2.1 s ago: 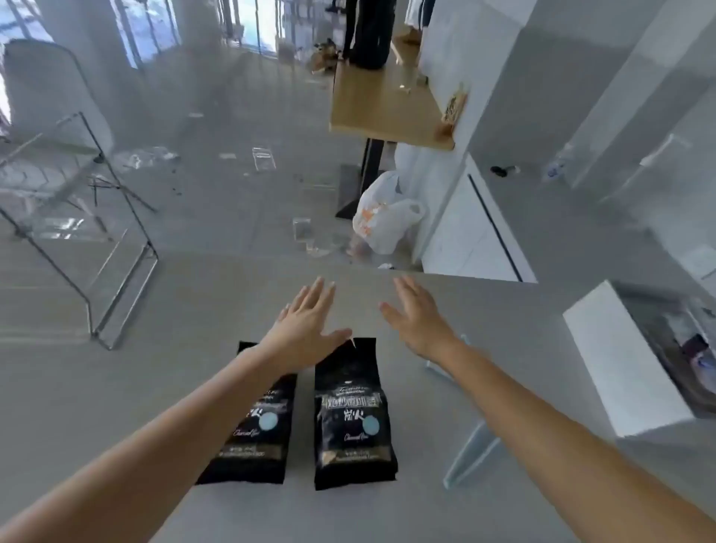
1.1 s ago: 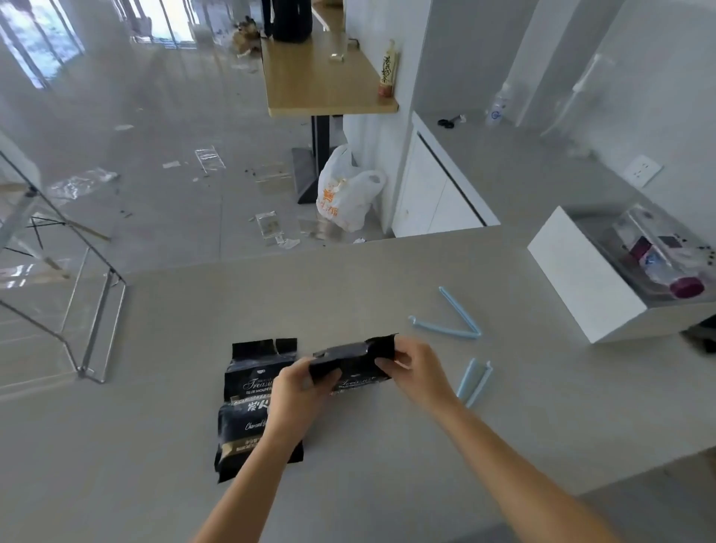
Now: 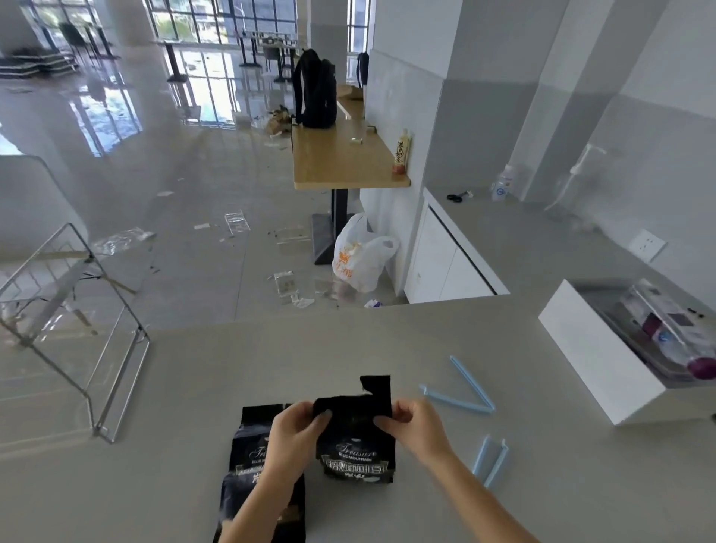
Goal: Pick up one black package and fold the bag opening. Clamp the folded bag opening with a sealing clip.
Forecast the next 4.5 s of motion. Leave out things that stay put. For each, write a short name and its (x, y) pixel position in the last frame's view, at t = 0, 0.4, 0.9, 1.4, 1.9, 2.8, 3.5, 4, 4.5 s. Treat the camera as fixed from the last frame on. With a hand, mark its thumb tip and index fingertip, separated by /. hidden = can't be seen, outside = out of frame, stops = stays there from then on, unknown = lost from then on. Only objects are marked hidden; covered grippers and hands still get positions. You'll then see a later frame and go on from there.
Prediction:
black coffee package: (356, 434) (361, 442) (361, 440) (355, 434) (357, 462) (370, 486) (394, 486) (397, 500) (395, 501)
light blue sealing clip: (490, 461) (490, 461) (490, 461) (490, 461) (490, 461) (490, 461) (483, 468) (438, 433) (393, 444)
left hand: (326, 416)/(327, 422) (324, 424)/(311, 439) (331, 431)/(332, 434) (325, 411)/(306, 415) (336, 450)/(335, 442) (366, 465)/(352, 434) (386, 457)/(376, 454) (385, 469)/(380, 467) (385, 469)/(380, 461)
right hand: (372, 422)/(387, 432) (383, 440)/(402, 454) (393, 417)/(393, 421) (391, 401)/(396, 394) (378, 449)/(379, 442) (386, 449)/(390, 459) (463, 498)/(473, 471) (460, 474)/(459, 468) (440, 463)/(436, 452)

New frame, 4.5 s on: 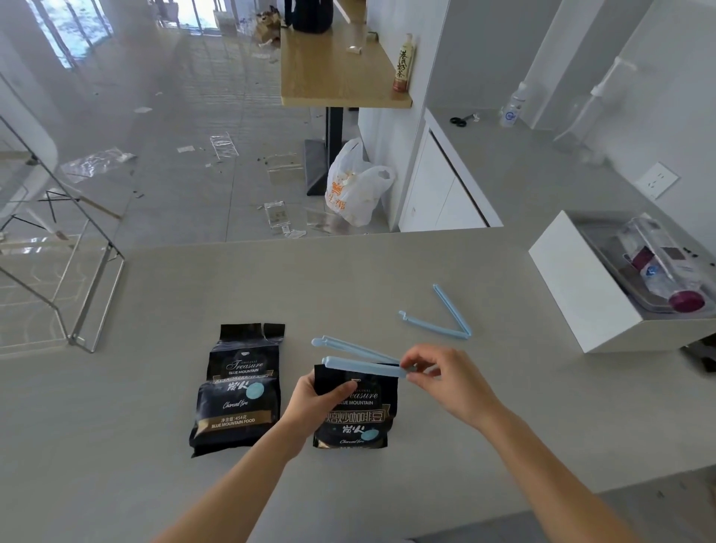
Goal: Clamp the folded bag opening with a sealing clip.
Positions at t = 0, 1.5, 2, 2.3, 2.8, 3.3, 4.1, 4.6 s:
black coffee package: (356, 408) (347, 425) (346, 422) (346, 423) (346, 423) (348, 423) (346, 425) (349, 419)
light blue sealing clip: (360, 358) (323, 379) (323, 382) (331, 384) (341, 382) (349, 387) (346, 395) (344, 400)
left hand: (354, 382)/(350, 375) (337, 398)/(344, 391) (312, 386)/(308, 378) (310, 377)/(299, 383) (296, 379)/(297, 400) (313, 375)/(313, 396) (318, 384)/(324, 407) (314, 391)/(313, 404)
right hand: (407, 377)/(404, 367) (301, 380)/(312, 371) (303, 377)/(315, 371) (300, 380)/(314, 374) (299, 382)/(314, 377) (316, 373)/(313, 377) (314, 391)/(329, 387) (339, 368)/(333, 370)

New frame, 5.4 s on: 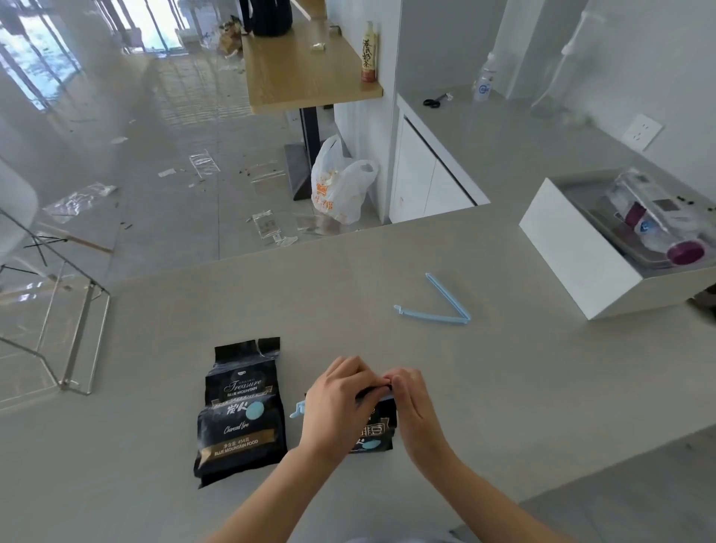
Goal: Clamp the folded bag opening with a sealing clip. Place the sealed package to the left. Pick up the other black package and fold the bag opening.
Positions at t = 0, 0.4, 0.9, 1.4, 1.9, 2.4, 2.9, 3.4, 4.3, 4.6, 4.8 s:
black coffee package: (371, 423) (375, 420) (372, 422) (372, 429) (341, 416) (120, 403) (78, 405) stops
black coffee package: (241, 410) (241, 410) (241, 410) (241, 410) (241, 410) (241, 410) (241, 410) (241, 407) (296, 371) (311, 374) (314, 391)
light blue sealing clip: (336, 401) (335, 406) (335, 417) (338, 418) (329, 398) (96, 392) (56, 393) stops
left hand: (389, 386)/(387, 385) (384, 388)/(381, 392) (388, 404)/(380, 391) (387, 404)/(383, 403) (303, 418)/(307, 412) (71, 433)/(75, 403) (40, 438)/(38, 410) (132, 478)/(144, 467) (285, 381)/(285, 373) (294, 381)/(255, 342) (299, 395)/(295, 373)
right hand: (394, 376)/(378, 388) (393, 377)/(376, 385) (389, 385)/(379, 391) (390, 384)/(375, 392) (356, 414)/(361, 385) (114, 406)/(137, 368) (105, 388)/(114, 379) (261, 371)/(283, 364) (324, 373)/(324, 374) (345, 373)/(360, 336) (341, 386)/(335, 368)

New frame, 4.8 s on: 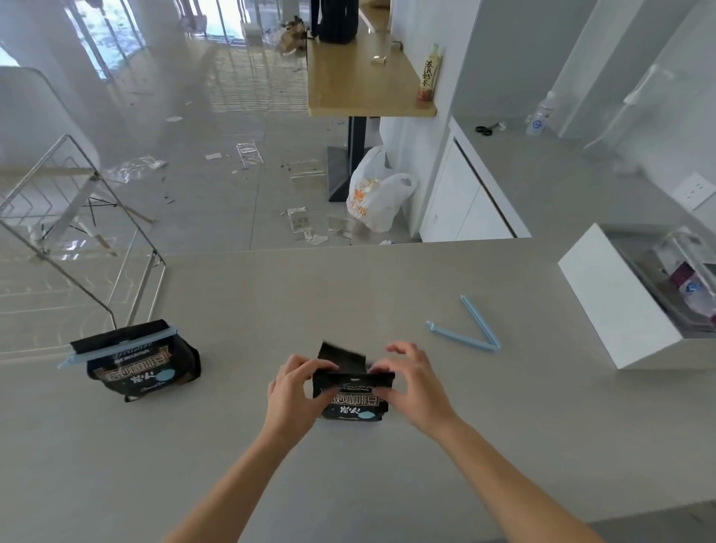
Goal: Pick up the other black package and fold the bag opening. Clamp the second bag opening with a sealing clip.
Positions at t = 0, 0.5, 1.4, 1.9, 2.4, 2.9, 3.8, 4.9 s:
black coffee package: (352, 389) (360, 403) (370, 390) (367, 395) (371, 396) (368, 396) (356, 407) (351, 406)
light blue sealing clip: (471, 330) (471, 330) (468, 330) (433, 329) (380, 368) (359, 376) (354, 381) (362, 380)
left hand: (337, 390)/(337, 368) (353, 389)/(354, 387) (364, 366)/(354, 361) (359, 380)/(355, 372) (355, 376)/(355, 374) (356, 381)/(357, 373) (342, 393)/(349, 383) (324, 364)/(333, 376)
right hand: (375, 389)/(373, 371) (381, 394)/(382, 392) (486, 351)/(493, 334) (455, 355)/(459, 353) (415, 379)/(416, 375) (394, 380)/(389, 355) (321, 382)/(329, 375) (329, 377)/(338, 373)

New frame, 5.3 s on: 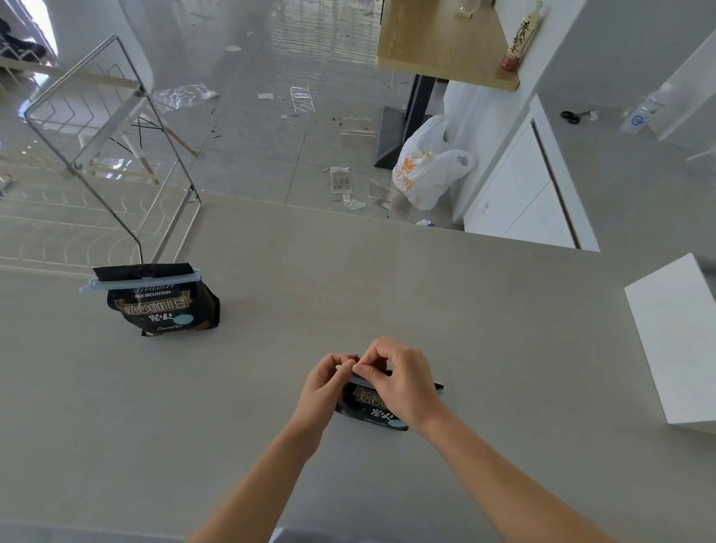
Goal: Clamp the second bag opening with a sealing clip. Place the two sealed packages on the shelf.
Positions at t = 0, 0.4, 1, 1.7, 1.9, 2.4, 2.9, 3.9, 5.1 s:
black coffee package: (369, 403) (378, 408) (406, 415) (402, 411) (403, 414) (398, 408) (372, 411) (397, 383) (91, 344)
light blue sealing clip: (389, 382) (376, 396) (386, 394) (377, 388) (379, 392) (394, 392) (366, 392) (396, 367) (83, 321)
left hand: (354, 361)/(358, 372) (344, 372)/(347, 372) (437, 394)/(435, 391) (424, 392)/(424, 387) (418, 390)/(423, 386) (398, 394)/(405, 369) (368, 397)/(381, 386) (377, 366)/(370, 333) (61, 360)/(65, 334)
right hand: (354, 365)/(363, 370) (364, 356)/(363, 361) (436, 368)/(414, 377) (426, 372)/(413, 378) (428, 374)/(412, 382) (448, 349)/(435, 352) (360, 387)/(371, 386) (411, 379)/(416, 349) (185, 316)/(221, 265)

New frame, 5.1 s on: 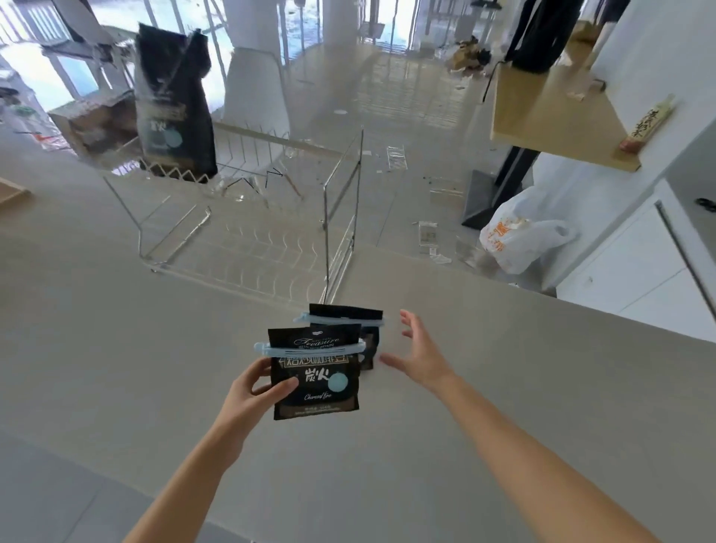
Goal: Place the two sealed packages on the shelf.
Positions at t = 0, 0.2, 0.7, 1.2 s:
black coffee package: (356, 330) (339, 335) (284, 287) (263, 64)
black coffee package: (315, 372) (235, 338) (168, 145) (189, 87)
light blue sealing clip: (341, 320) (340, 317) (285, 260) (270, 23)
light blue sealing clip: (311, 350) (233, 319) (161, 117) (183, 60)
left hand: (298, 382)/(294, 359) (207, 348)/(216, 320) (120, 152)/(148, 135) (163, 84)/(155, 57)
right hand: (375, 358)/(398, 315) (351, 344)/(357, 320) (311, 296)/(320, 268) (284, 71)/(315, 61)

